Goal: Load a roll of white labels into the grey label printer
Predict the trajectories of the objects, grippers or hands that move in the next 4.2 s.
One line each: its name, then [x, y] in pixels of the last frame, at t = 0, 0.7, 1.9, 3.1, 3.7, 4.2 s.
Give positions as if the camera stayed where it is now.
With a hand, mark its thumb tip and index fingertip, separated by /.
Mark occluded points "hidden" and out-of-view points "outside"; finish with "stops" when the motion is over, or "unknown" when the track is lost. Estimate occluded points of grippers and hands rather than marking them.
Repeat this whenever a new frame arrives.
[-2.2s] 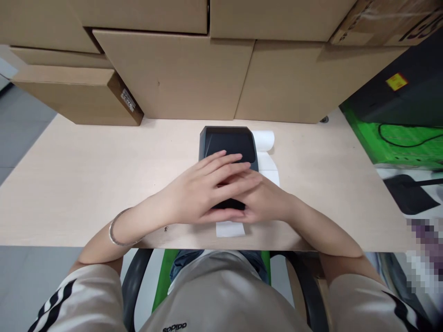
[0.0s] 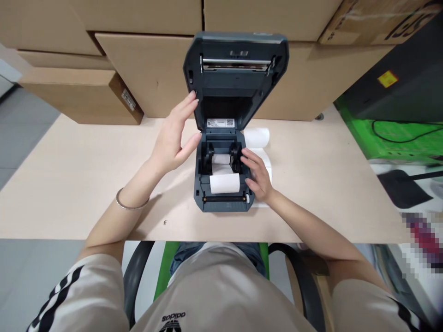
grey label printer lid: [234, 78] [231, 70] [234, 81] [228, 71] stops
small white label roll with curled end: [223, 172] [223, 172] [223, 172] hidden [280, 145] [288, 133]
left hand: [203, 137]/[199, 100] [198, 149]/[200, 135] [201, 176]/[210, 170] [202, 176]/[204, 173] stops
right hand: [247, 180]/[240, 158] [245, 180]/[231, 167] [255, 101]/[247, 100] unknown

